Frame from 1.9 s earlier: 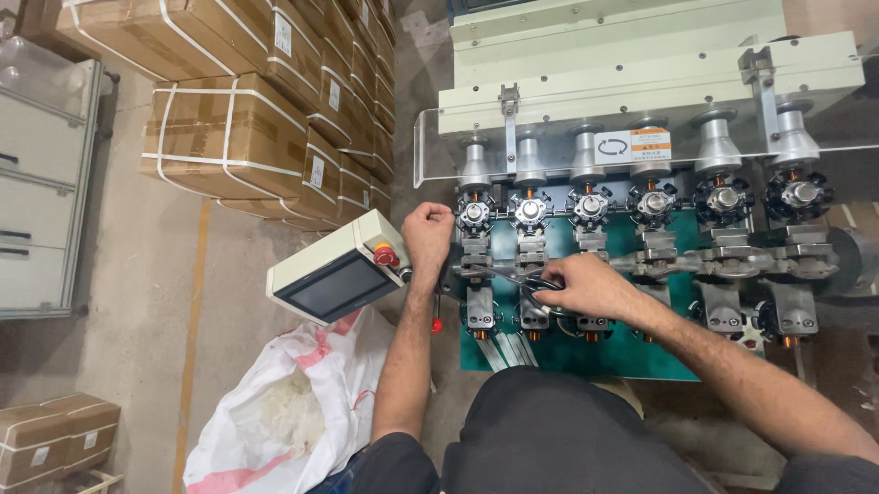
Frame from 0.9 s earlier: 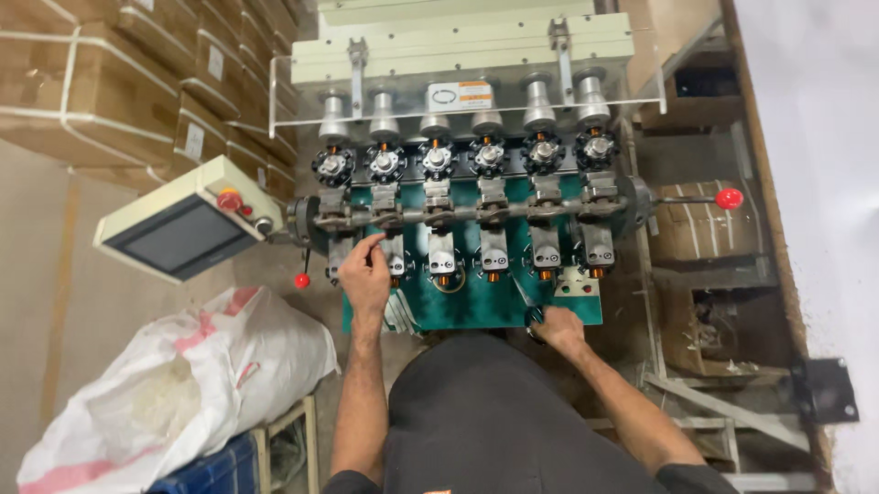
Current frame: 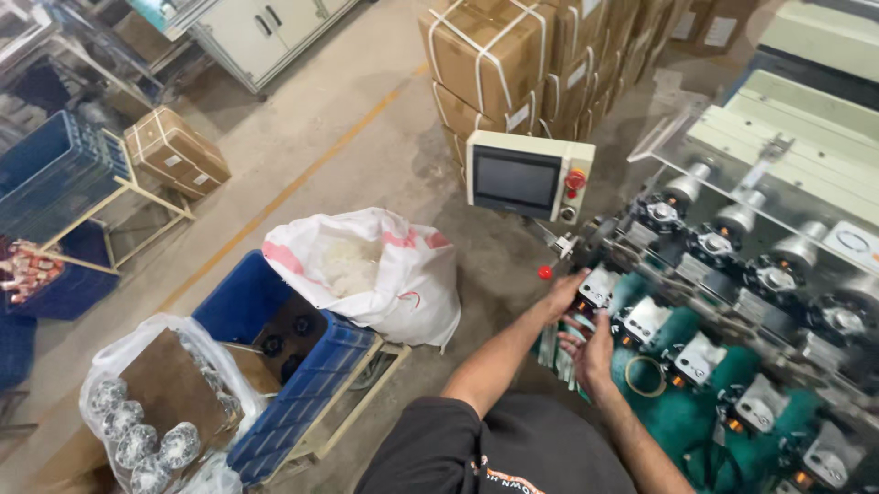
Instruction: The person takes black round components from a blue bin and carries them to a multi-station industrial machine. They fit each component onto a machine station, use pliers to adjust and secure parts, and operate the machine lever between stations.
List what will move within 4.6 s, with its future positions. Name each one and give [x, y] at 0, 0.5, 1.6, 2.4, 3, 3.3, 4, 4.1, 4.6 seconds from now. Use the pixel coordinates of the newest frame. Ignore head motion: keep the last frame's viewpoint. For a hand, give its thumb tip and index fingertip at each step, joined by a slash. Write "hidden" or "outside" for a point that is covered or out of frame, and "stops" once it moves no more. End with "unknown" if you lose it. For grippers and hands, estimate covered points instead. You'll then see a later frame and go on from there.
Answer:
black round stator: [588, 305] [568, 333] [611, 367] [521, 334] [516, 233] [532, 280] [591, 358] [584, 386] [619, 353]
white tape strip: hidden hidden [575, 343] [580, 382] [584, 380] [597, 375] [605, 366] [583, 378] [632, 365]
left hand: [598, 254]/[611, 269] [581, 341]/[577, 320] [603, 339]/[617, 348] [531, 338]/[534, 318] [509, 244]/[516, 187] [536, 289]/[538, 264] [599, 362]/[608, 348] [603, 375]/[621, 370] [633, 359]/[638, 329]
right hand: [602, 312]/[579, 311] [585, 309]/[573, 321] [624, 369]/[627, 360] [580, 383]/[571, 391] [601, 392]/[598, 404] [614, 381]/[609, 391] [633, 378]/[635, 388] [659, 367]/[660, 375] [643, 391]/[673, 381]

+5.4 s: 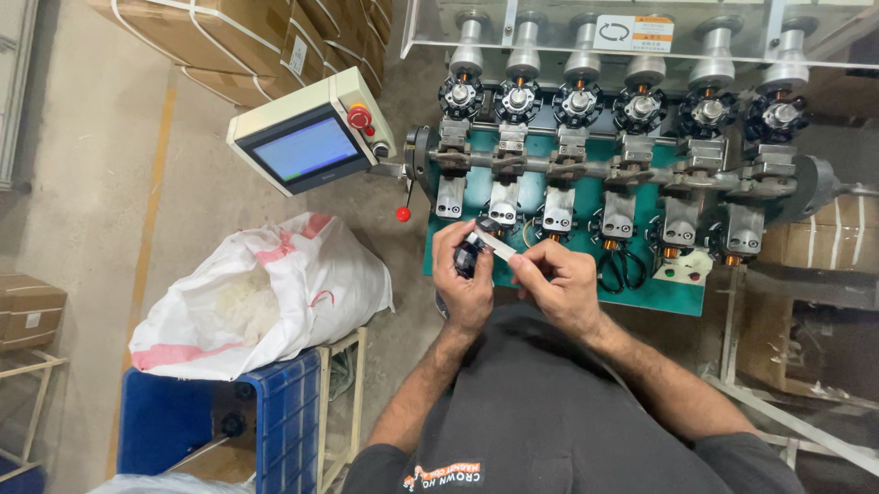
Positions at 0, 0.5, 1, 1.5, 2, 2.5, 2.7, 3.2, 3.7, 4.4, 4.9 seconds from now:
black round stator: [470, 252] [443, 243] [465, 260] [467, 262] [466, 254] [481, 262] [485, 265] [496, 263] [519, 298] [513, 259] [512, 256]
white tape strip: [496, 246] [461, 233] [501, 256] [488, 252] [489, 245] [483, 243] [484, 246] [518, 251] [537, 298] hidden hidden
left hand: [492, 247]/[475, 225] [458, 237]/[446, 216] [480, 253]/[462, 232] [483, 254]/[465, 234] [481, 247]/[472, 227] [466, 259]/[482, 230] [466, 262]/[485, 236] [512, 268]/[503, 246] [532, 312]/[528, 266] [471, 237]/[482, 239] [493, 195]/[508, 198]
right hand: [518, 263]/[522, 269] [536, 261]/[534, 262] [494, 273]/[518, 264] [499, 264]/[517, 269] [505, 263]/[518, 271] [510, 248]/[512, 243] [507, 246]/[510, 244] [533, 273]/[522, 244] [556, 317]/[550, 300] [520, 252]/[518, 256] [531, 210]/[503, 223]

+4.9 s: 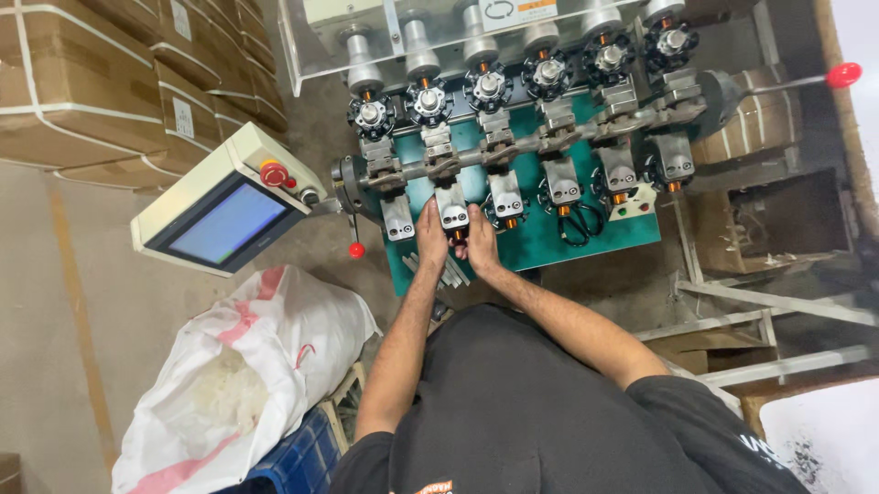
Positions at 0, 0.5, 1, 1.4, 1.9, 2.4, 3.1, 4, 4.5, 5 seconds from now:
black round stator: [456, 229] [469, 272] [476, 276] [465, 274] [443, 276] [412, 310] [455, 286] [471, 253] hidden hidden
left hand: [431, 197]/[447, 193] [469, 273]/[461, 257] [471, 261]/[466, 252] [432, 253]/[453, 243] [445, 267]/[440, 261] [423, 303]/[418, 296] [448, 282]/[455, 261] [465, 237]/[461, 233] [477, 203]/[493, 203] [480, 183]/[489, 176]
right hand: [473, 199]/[451, 220] [468, 248]/[462, 250] [480, 249]/[472, 242] [472, 255]/[468, 249] [472, 286]/[474, 282] [450, 269]/[450, 275] [473, 260]/[478, 258] [477, 252]/[479, 245] [525, 209]/[506, 222] [513, 183]/[490, 204]

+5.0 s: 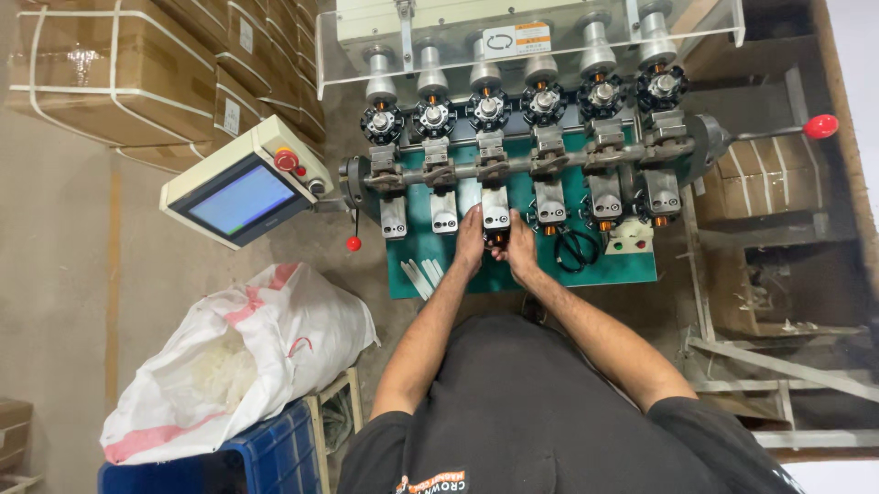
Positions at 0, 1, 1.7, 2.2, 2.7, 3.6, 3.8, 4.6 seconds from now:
black round stator: [461, 261] [461, 261] [461, 261] [461, 261] [461, 261] [461, 261] [461, 261] [476, 285]
black round stator: hidden [467, 258] [467, 258] [467, 258] [467, 258] [467, 258] [467, 258] [477, 273]
black round stator: [496, 231] [472, 282] [444, 269] [402, 286] [401, 310] [433, 274] [445, 289] [478, 259]
white tape strip: [438, 270] [438, 270] [438, 270] [438, 270] [430, 272] [449, 265] [453, 290] hidden
left hand: [481, 200]/[493, 196] [474, 269]/[474, 267] [437, 252]/[450, 251] [408, 282]/[411, 278] [416, 314]/[407, 298] [450, 287]/[439, 254] [455, 309]/[450, 259] [482, 250]/[475, 232]
right hand: [513, 204]/[491, 222] [469, 247]/[463, 241] [461, 264]/[457, 255] [455, 286]/[460, 292] [441, 273]/[441, 278] [464, 280]/[458, 258] [473, 306]/[466, 281] [473, 251]/[480, 272]

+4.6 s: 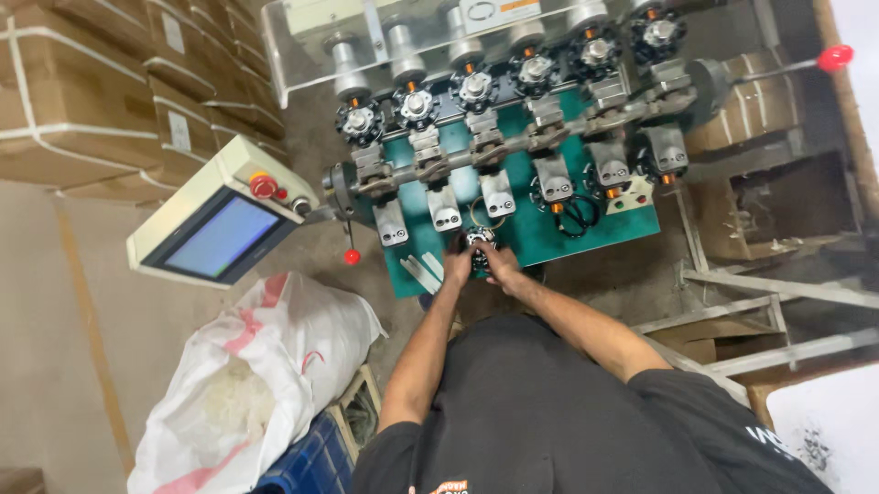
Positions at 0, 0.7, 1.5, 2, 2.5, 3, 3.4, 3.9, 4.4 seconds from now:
black round stator: [479, 266] [823, 457] hidden hidden hidden hidden hidden hidden hidden
black round stator: [479, 255] [837, 462] hidden hidden hidden hidden hidden hidden hidden
black round stator: [479, 243] [844, 465] hidden hidden hidden hidden hidden hidden hidden
black round stator: [555, 195] [551, 211] [560, 205] [551, 230] [492, 234] [487, 248] [483, 241] [431, 274] [423, 314]
left hand: [481, 232]/[469, 212] [497, 183]/[520, 177] [507, 169]/[525, 160] [544, 222]/[532, 212] [494, 231]/[486, 225] [466, 231]/[474, 221] [476, 231]/[478, 224] [441, 271]/[437, 262] [435, 317]/[415, 297]
right hand: [471, 233]/[480, 252] [856, 450]/[840, 467] [589, 229]/[574, 243] [556, 195]/[540, 214] [533, 246]/[527, 243] [504, 234]/[505, 228] [496, 252]/[493, 246] [473, 277]/[476, 279] [442, 271]/[444, 277]

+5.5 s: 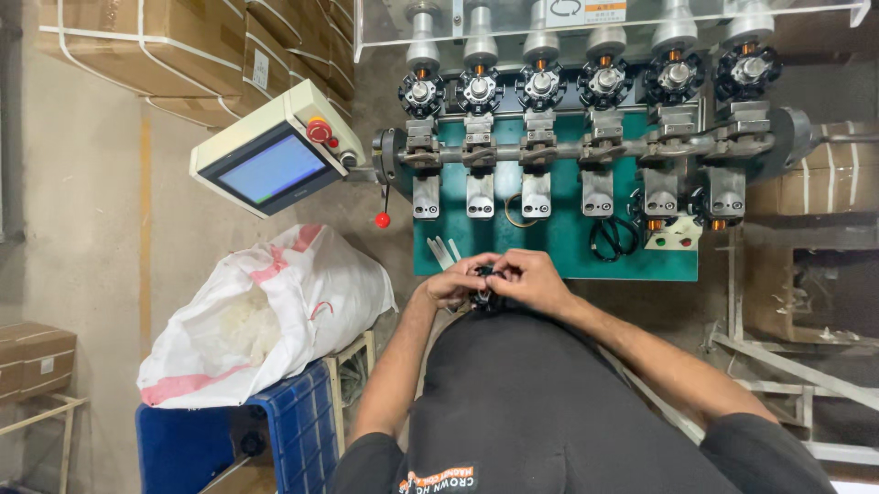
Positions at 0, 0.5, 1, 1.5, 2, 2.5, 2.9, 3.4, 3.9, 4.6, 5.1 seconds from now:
black round stator: [486, 288] [490, 247] stops
black round stator: [658, 213] [658, 213] [662, 219] [623, 239] [523, 241] [505, 248] [491, 244] [430, 280] [439, 289] [504, 270] [490, 246]
white tape strip: [455, 251] [455, 251] [455, 251] [455, 251] [455, 251] [455, 251] [455, 251] [455, 251] [462, 283] [515, 271] hidden
left hand: [491, 282]/[506, 258] [510, 227]/[500, 219] [638, 179]/[642, 177] [622, 203]/[619, 211] [536, 237]/[529, 233] [492, 234]/[494, 227] [495, 233]/[493, 230] [437, 273]/[438, 272] [454, 296]/[441, 274] [507, 285]/[505, 235] [489, 243]/[488, 241]
right hand: [493, 279]/[498, 271] [535, 244]/[527, 247] [680, 195]/[658, 213] [636, 204]/[608, 233] [576, 258]/[572, 256] [536, 246]/[533, 238] [511, 265]/[507, 259] [472, 278]/[470, 283] [471, 277]/[480, 283] [528, 286]/[525, 260] [495, 256]/[505, 252]

